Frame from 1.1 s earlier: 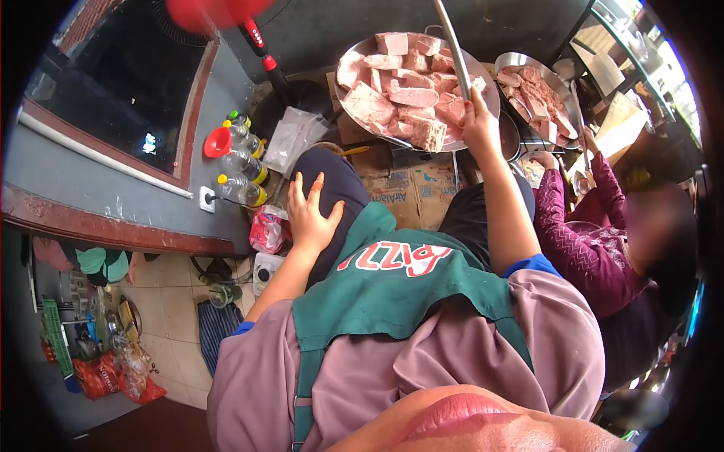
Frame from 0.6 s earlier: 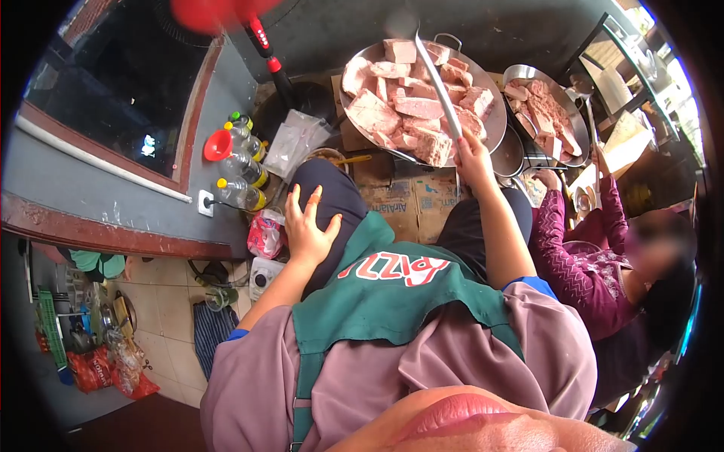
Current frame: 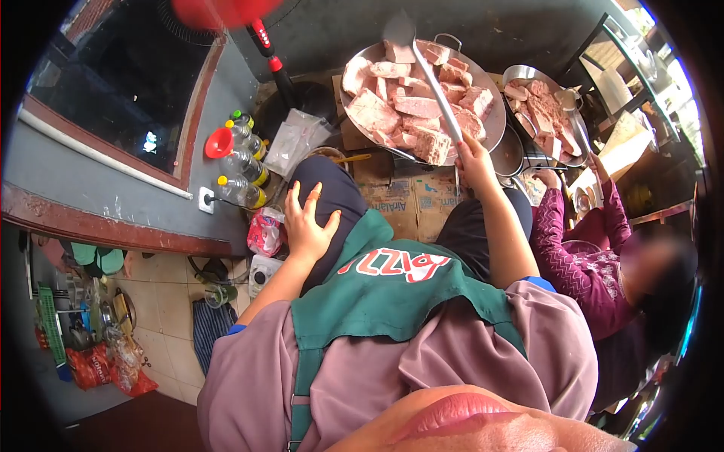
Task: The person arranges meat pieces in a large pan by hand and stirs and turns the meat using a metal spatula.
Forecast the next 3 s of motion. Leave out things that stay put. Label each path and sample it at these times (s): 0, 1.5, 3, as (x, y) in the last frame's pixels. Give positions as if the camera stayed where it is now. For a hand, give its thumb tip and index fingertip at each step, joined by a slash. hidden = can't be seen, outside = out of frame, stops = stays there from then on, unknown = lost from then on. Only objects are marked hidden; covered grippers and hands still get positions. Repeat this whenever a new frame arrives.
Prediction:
long metal spatula: (431, 77) (430, 61) (423, 113)
right hand: (459, 142)/(459, 128) (446, 146)/(454, 123) (437, 168)/(445, 151)

